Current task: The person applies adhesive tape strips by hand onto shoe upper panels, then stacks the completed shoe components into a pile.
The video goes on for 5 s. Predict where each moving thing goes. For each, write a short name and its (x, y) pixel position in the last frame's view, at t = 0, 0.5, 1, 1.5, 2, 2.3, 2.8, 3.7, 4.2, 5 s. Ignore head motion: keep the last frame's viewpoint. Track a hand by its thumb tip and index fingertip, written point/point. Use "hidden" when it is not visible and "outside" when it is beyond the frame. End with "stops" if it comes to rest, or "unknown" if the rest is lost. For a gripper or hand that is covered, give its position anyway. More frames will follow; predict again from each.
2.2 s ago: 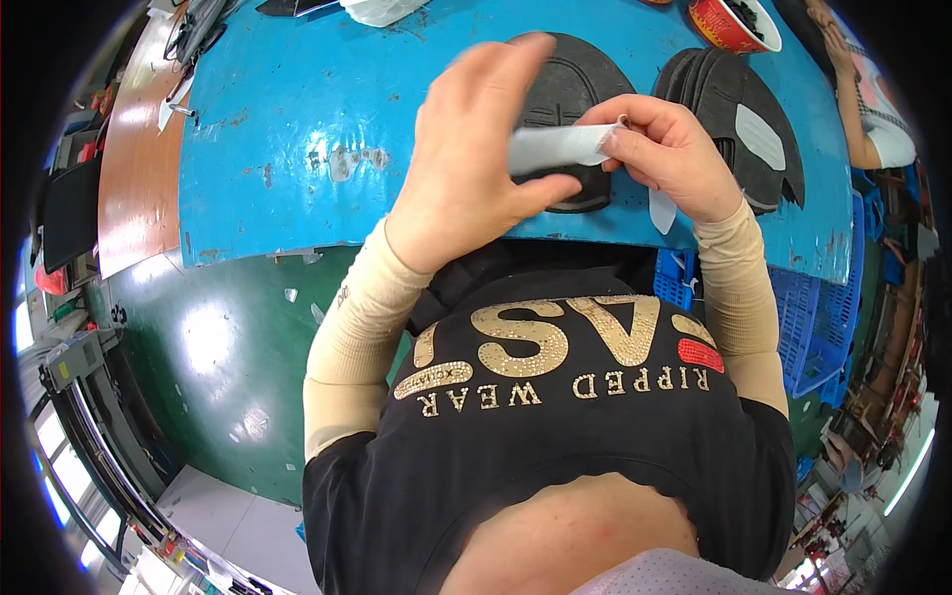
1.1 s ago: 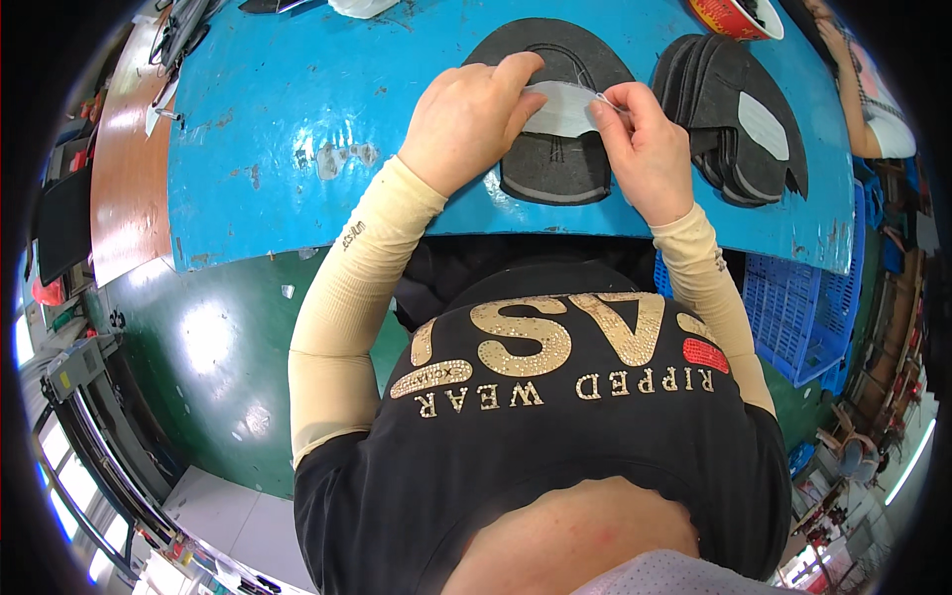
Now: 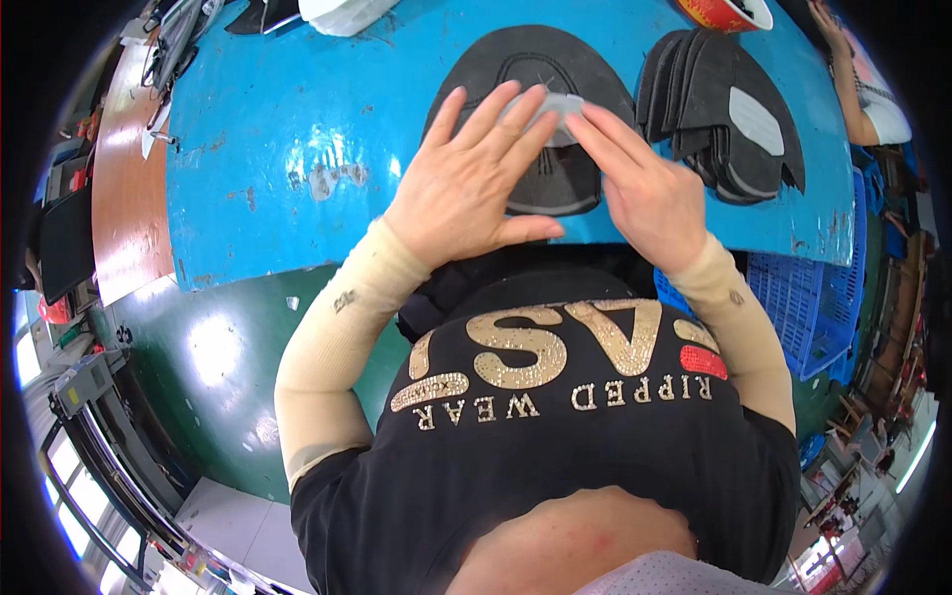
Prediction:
white adhesive tape strip: (553, 119) (539, 119) (534, 116) (740, 115) (762, 121) stops
black shoe upper panel: (538, 89) (538, 89) (515, 82) (740, 96) (757, 98) stops
white adhesive tape strip: hidden hidden hidden hidden (643, 122) (539, 102) (569, 99) (576, 108) (574, 133) (574, 139)
left hand: (552, 209)/(536, 101) (530, 225)/(499, 111) (589, 209)/(565, 101) (559, 198)/(555, 122) (631, 121)/(635, 100) (517, 100)/(536, 90) (584, 153)/(578, 107) (573, 133)/(577, 108) (559, 118)/(569, 119) (546, 125)/(557, 127)
right hand: (610, 159)/(586, 121) (619, 173)/(589, 138) (596, 113)/(622, 103) (810, 121)/(806, 117) (719, 66)/(676, 35) (640, 88)/(621, 69) (601, 102)/(621, 78) (593, 105)/(599, 87) (585, 116)/(594, 102) (578, 128)/(583, 100)

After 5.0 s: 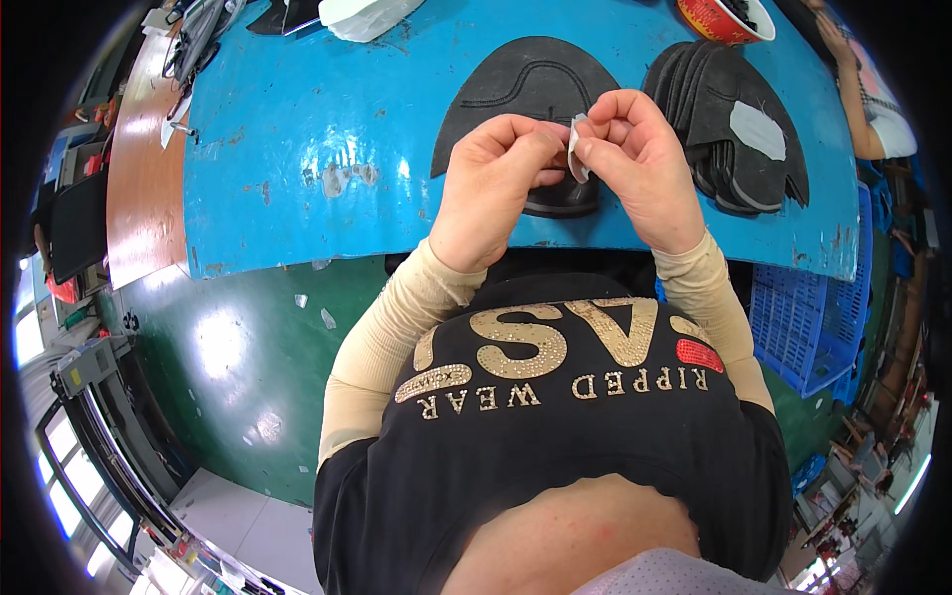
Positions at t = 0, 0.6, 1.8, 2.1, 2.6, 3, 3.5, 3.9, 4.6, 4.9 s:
white adhesive tape strip: (577, 149) (572, 121) (588, 147) (576, 129) (575, 140) (569, 137) (562, 144) (559, 149) (606, 164) (569, 189)
left hand: (550, 134)/(561, 137) (544, 126)/(557, 126) (572, 165)/(569, 109) (569, 140)/(559, 135) (561, 147)/(549, 145) (558, 144)/(546, 141) (544, 139)/(538, 140) (537, 142)/(531, 145) (545, 200)/(502, 117) (535, 213)/(528, 205)
right hand: (581, 138)/(587, 112) (616, 131)/(608, 111) (645, 101)/(641, 109) (629, 125)/(644, 98) (615, 135)/(619, 124) (604, 151)/(614, 141) (618, 134)/(609, 117) (639, 116)/(615, 113) (634, 157)/(614, 147) (607, 179)/(603, 171)

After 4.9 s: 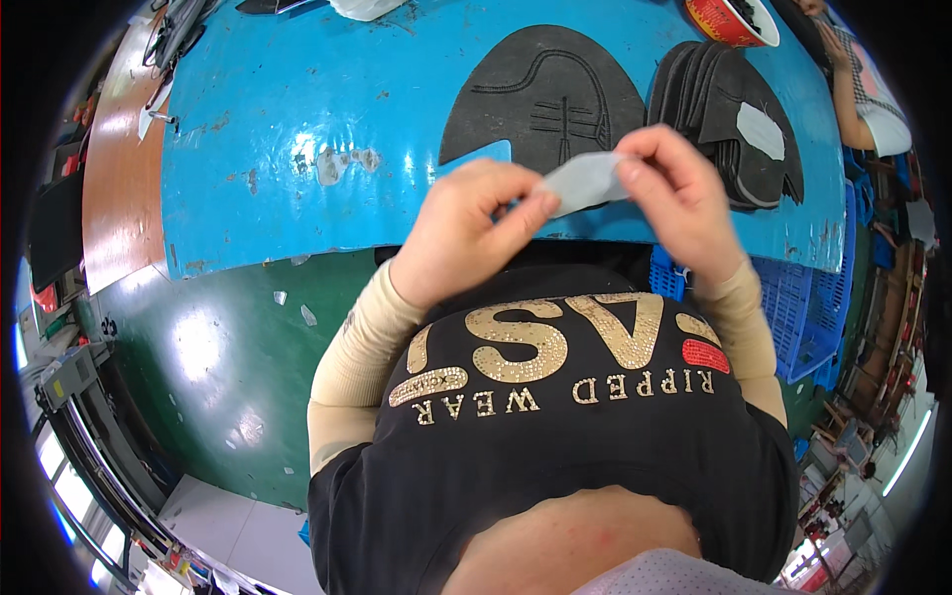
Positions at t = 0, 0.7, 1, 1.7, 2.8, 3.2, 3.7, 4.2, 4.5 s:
white adhesive tape strip: (583, 181) (567, 118) (560, 117) (560, 113) (740, 128) (729, 135) (719, 126) (728, 124) (731, 118)
black shoe upper panel: (546, 101) (546, 101) (546, 101) (554, 92) (735, 106) (725, 115) (718, 110) (730, 106) (748, 101)
stack of black shoe upper panels: (726, 123) (726, 123) (726, 123) (726, 123) (726, 123) (726, 123) (739, 135) (763, 150) (794, 161)
left hand: (548, 204)/(540, 196) (537, 114)/(508, 109) (541, 173)/(547, 113) (474, 137)/(431, 90) outside outside unknown
right hand: (623, 173)/(618, 165) (600, 116)/(612, 103) (555, 180)/(581, 99) (604, 109)/(630, 54) (782, 120)/(779, 104) (771, 122)/(774, 111) (754, 118)/(743, 116) (762, 114)/(742, 113) (817, 122)/(776, 99)

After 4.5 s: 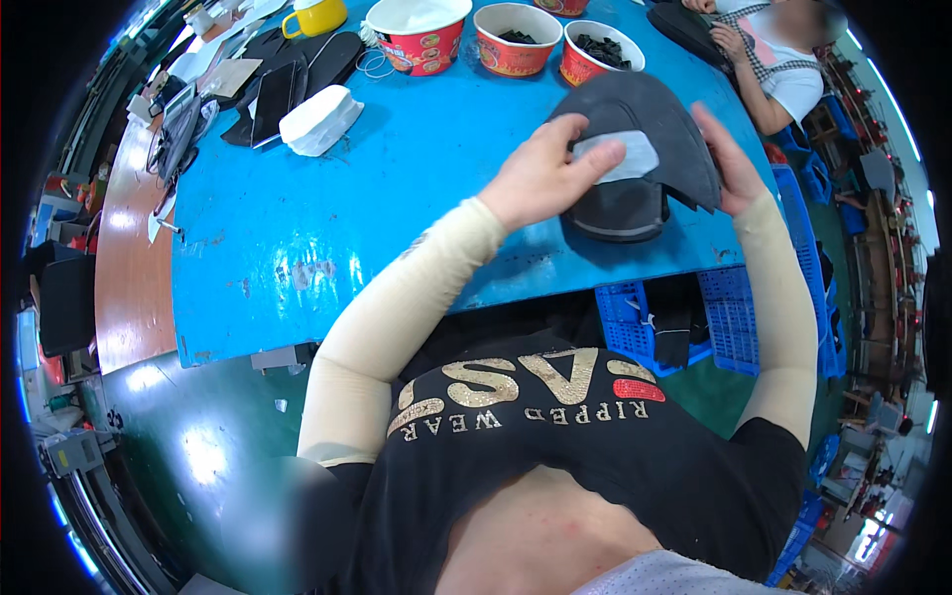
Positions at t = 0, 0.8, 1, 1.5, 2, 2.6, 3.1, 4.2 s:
stack of black shoe upper panels: (625, 164) (396, 227) (403, 221) (409, 225) (407, 228) (436, 154) (435, 139) (480, 196)
black shoe upper panel with white tape: hidden (411, 169) (501, 86) (435, 205) (427, 215) (463, 174) (454, 162) (489, 200)
left hand: (600, 144)/(588, 127) (340, 208)/(370, 198) (353, 218)/(365, 200) (362, 221)/(361, 204) (361, 233)/(357, 208) (404, 200)/(368, 126) (408, 180)/(368, 126) (446, 200)/(432, 193)
right hand: (692, 118)/(655, 119) (441, 190)/(433, 185) (559, 47)/(535, 36) (502, 169)/(518, 146) (470, 181)/(482, 155) (518, 156)/(520, 100) (498, 154)/(507, 86) (525, 115)/(526, 88)

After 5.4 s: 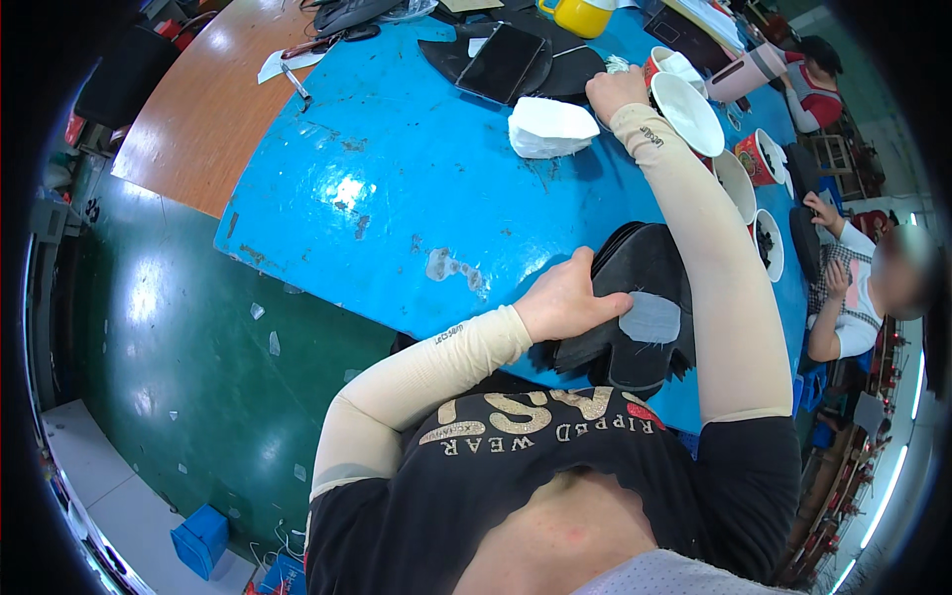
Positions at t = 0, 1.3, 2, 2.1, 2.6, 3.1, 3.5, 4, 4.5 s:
stack of black shoe upper panels: (632, 308) (661, 349) (636, 322) (638, 324) (647, 272) (642, 278) (678, 327) (718, 423) (735, 504)
black shoe upper panel with white tape: (649, 314) (651, 364) (636, 339) (637, 334) (652, 269) (647, 274) (681, 326) (727, 425) hidden
white rubber band: (616, 64) (674, 273) (650, 304) (661, 300) (633, 261) (644, 270) (680, 325) (732, 412) hidden
left hand: (626, 304)/(588, 276) (631, 346)/(649, 293) (624, 309)/(638, 258) (623, 312)/(634, 257) (608, 245)/(612, 222) (603, 264)/(607, 240) (643, 280)/(647, 285) (720, 362)/(718, 346) (673, 321)/(681, 311)
right hand: (602, 89)/(602, 94) (691, 268)/(677, 270) (690, 351)/(682, 336) (702, 344)/(702, 333) (680, 363)/(677, 361) (713, 355)/(701, 338) (697, 377)/(703, 338) (725, 474)/(727, 457) (742, 517)/(740, 512)

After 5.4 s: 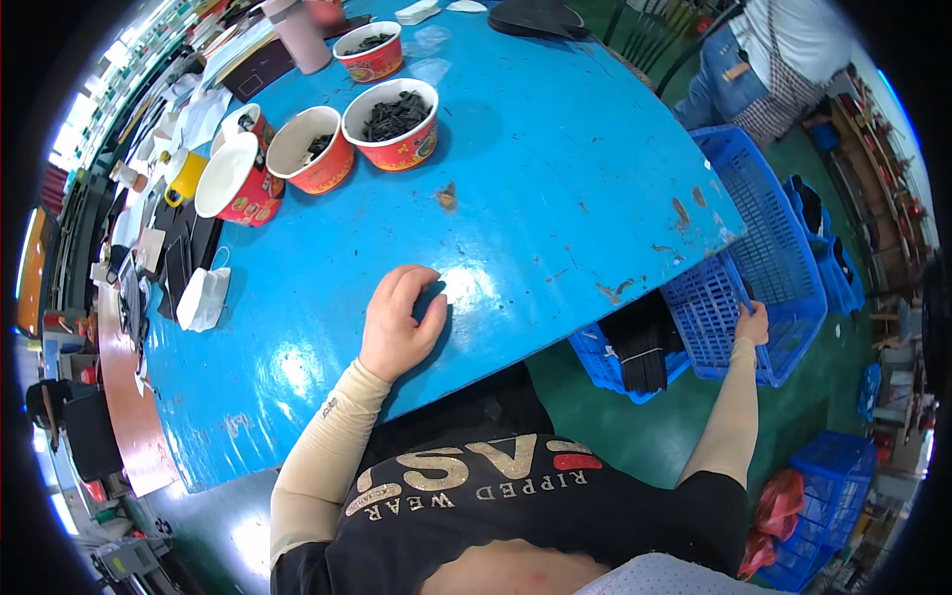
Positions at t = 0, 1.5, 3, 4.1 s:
left hand: (437, 299)/(433, 279) (456, 274)/(454, 246) (462, 316)/(445, 281) (467, 322)/(452, 286)
right hand: (741, 304)/(747, 304) (577, 34)/(578, 50) (555, 23)/(564, 35) (557, 16)/(553, 16)

